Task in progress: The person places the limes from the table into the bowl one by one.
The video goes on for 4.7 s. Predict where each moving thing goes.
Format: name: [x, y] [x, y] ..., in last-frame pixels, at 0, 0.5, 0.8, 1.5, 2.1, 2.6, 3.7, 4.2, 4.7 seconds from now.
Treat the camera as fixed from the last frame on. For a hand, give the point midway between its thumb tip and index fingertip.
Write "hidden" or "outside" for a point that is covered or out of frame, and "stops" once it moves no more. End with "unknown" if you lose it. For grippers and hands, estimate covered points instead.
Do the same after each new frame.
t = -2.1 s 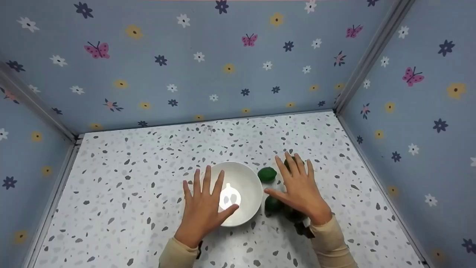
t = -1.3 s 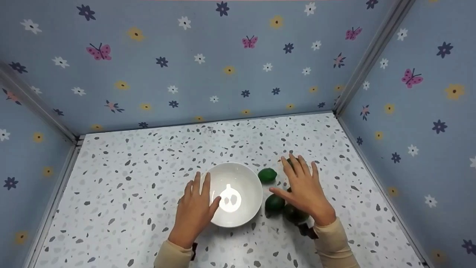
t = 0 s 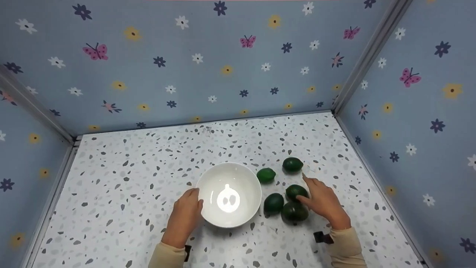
dark green lime: [297, 194] [296, 193] [296, 192] [296, 190] [287, 182] [269, 181] [237, 201] [238, 203] [231, 193]
right hand: [295, 182] [292, 186] [292, 187] [291, 185] [283, 178] [263, 178] [234, 199] [235, 200] [240, 191]

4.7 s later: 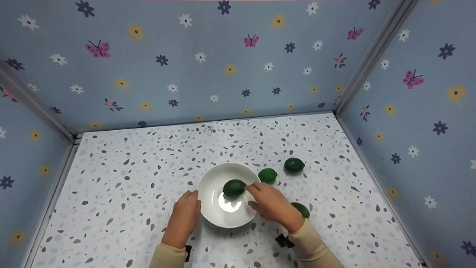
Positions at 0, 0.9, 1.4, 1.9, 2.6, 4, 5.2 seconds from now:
small bright green lime: [268, 176] [268, 176] [267, 176] [267, 176] [267, 175] [252, 174] [230, 188]
right hand: [242, 192] [259, 175] [263, 170] [262, 171] [263, 170] [249, 171] [245, 177]

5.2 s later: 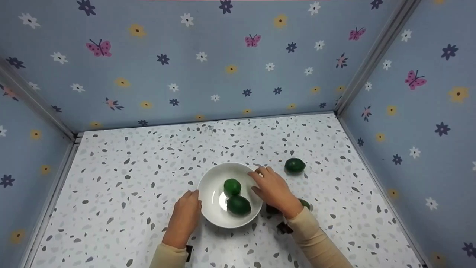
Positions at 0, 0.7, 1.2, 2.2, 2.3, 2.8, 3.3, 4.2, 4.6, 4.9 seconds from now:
dark green lime: [295, 165] [295, 165] [295, 165] [294, 166] [294, 166] [294, 166] [291, 165] [266, 171] [254, 177] [248, 182]
right hand: [245, 177] [262, 168] [283, 163] [292, 162] [292, 162] [292, 163] [288, 163] [264, 168] [252, 173] [246, 179]

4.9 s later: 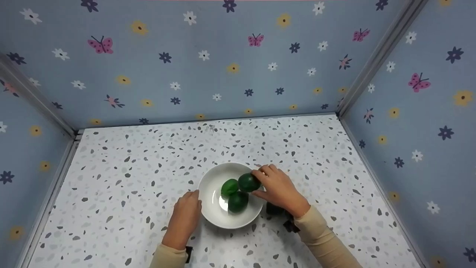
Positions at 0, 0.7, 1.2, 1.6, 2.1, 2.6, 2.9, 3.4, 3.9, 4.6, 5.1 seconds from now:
dark green lime: [249, 182] [243, 184] [231, 186] stops
dark green lime: [274, 208] [274, 208] [274, 208] [274, 208] [274, 208] [276, 206] [276, 205] [276, 205] [276, 199] [272, 193] [254, 196]
right hand: [247, 180] [247, 179] [255, 176] [266, 181] [269, 195] [269, 199] [268, 199] [268, 200] [268, 194] [265, 188] [247, 191]

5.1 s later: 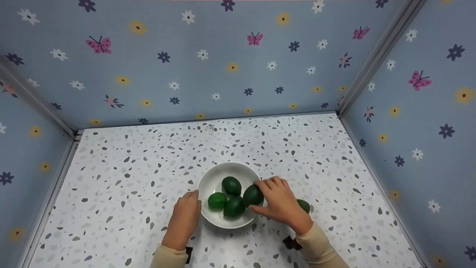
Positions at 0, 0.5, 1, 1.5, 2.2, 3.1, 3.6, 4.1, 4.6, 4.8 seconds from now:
large olive-green lime: [302, 206] [302, 206] [302, 206] [302, 206] [302, 206] [296, 211] [296, 210] [292, 201] [277, 193] [269, 194]
right hand: [247, 191] [244, 194] [249, 189] [264, 190] [287, 197] [289, 203] [288, 202] [285, 195] [271, 189] [262, 190]

